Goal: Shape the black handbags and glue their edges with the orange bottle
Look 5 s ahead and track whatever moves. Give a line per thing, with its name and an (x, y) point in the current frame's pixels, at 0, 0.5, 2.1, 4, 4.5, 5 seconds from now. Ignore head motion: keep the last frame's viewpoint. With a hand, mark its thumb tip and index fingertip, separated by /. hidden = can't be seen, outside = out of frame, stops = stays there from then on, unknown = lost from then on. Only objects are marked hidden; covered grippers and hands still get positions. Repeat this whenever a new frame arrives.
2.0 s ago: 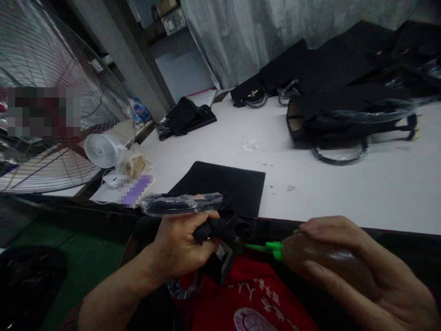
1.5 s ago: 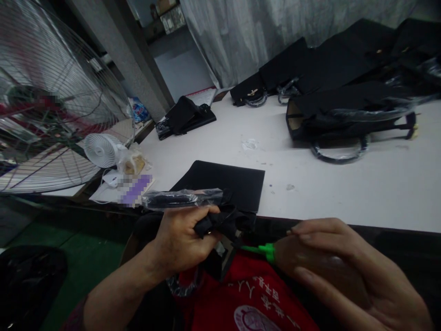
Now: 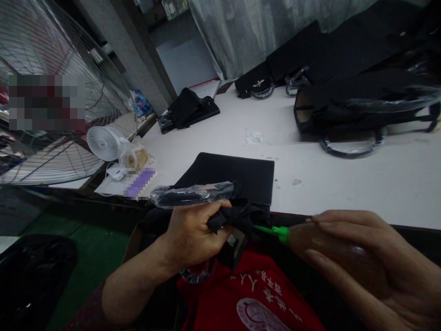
orange glue bottle with green nozzle: (327, 252) (323, 279) (435, 213) (273, 89) (420, 156) (416, 165)
black handbag with wrapped handles: (227, 195) (228, 195) (219, 142) (255, 156) stops
left hand: (228, 217)/(233, 217) (230, 217)/(235, 216) (221, 86)/(228, 98) (267, 133)/(270, 110) (240, 113)/(242, 114) (271, 137)/(266, 101)
right hand: (317, 262)/(320, 234) (318, 284)/(316, 252) outside/(415, 181) (304, 30)/(272, 64) outside/(430, 120) outside/(429, 126)

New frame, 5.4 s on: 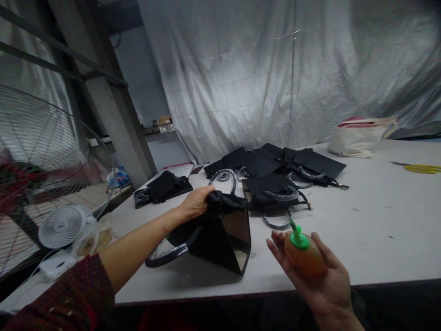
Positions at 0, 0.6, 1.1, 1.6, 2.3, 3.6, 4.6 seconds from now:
orange glue bottle with green nozzle: (304, 255) (314, 267) (328, 288) (305, 275) (294, 265) (293, 283) (296, 286)
black handbag with wrapped handles: (214, 233) (212, 231) (200, 279) (209, 289) stops
left hand: (210, 201)/(216, 200) (211, 209)/(209, 208) (218, 224)/(216, 227) (229, 237)/(227, 238) stops
right hand: (309, 237)/(295, 231) (315, 252)/(301, 245) (331, 270)/(318, 264) (302, 268)/(305, 262) (288, 262)/(287, 248) (290, 284)/(286, 266) (295, 295)/(291, 274)

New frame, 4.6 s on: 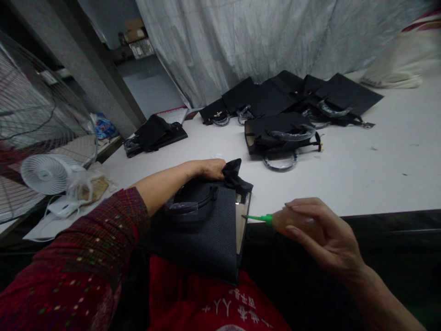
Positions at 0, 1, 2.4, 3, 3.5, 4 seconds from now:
orange glue bottle with green nozzle: (295, 223) (290, 265) (299, 215) (298, 224) (300, 222) (298, 226)
black handbag with wrapped handles: (201, 225) (202, 224) (212, 202) (212, 209) (213, 215) (213, 223)
left hand: (224, 181)/(223, 183) (225, 181)/(223, 183) (208, 168)/(212, 170) (207, 193)/(216, 185) (210, 202)/(219, 192) (207, 208)/(215, 197)
right hand: (291, 230)/(293, 213) (289, 265)/(284, 245) (293, 214)/(296, 199) (294, 220)/(295, 208) (294, 220)/(295, 205) (295, 226)/(295, 212)

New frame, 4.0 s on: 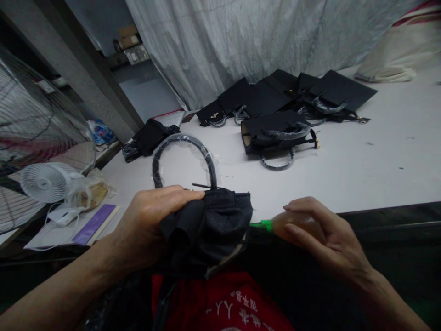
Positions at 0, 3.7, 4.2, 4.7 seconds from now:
orange glue bottle with green nozzle: (295, 227) (294, 240) (282, 247) (282, 242)
right hand: (292, 227)/(291, 213) (287, 239)/(288, 220) (278, 250)/(277, 229) (280, 249)/(281, 226)

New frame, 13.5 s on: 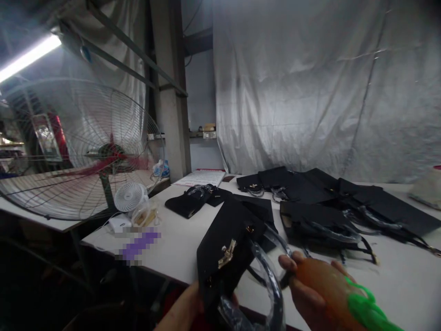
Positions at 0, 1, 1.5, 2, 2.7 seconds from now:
orange glue bottle with green nozzle: (329, 292) (282, 299) (262, 301) (264, 309) (265, 312)
black handbag with wrapped handles: (229, 253) (198, 247) (198, 242) (200, 243) (200, 248)
left hand: (231, 276)/(234, 296) (161, 240)/(166, 225) (182, 219)/(180, 217) (217, 253)/(225, 247) (202, 230)/(201, 235)

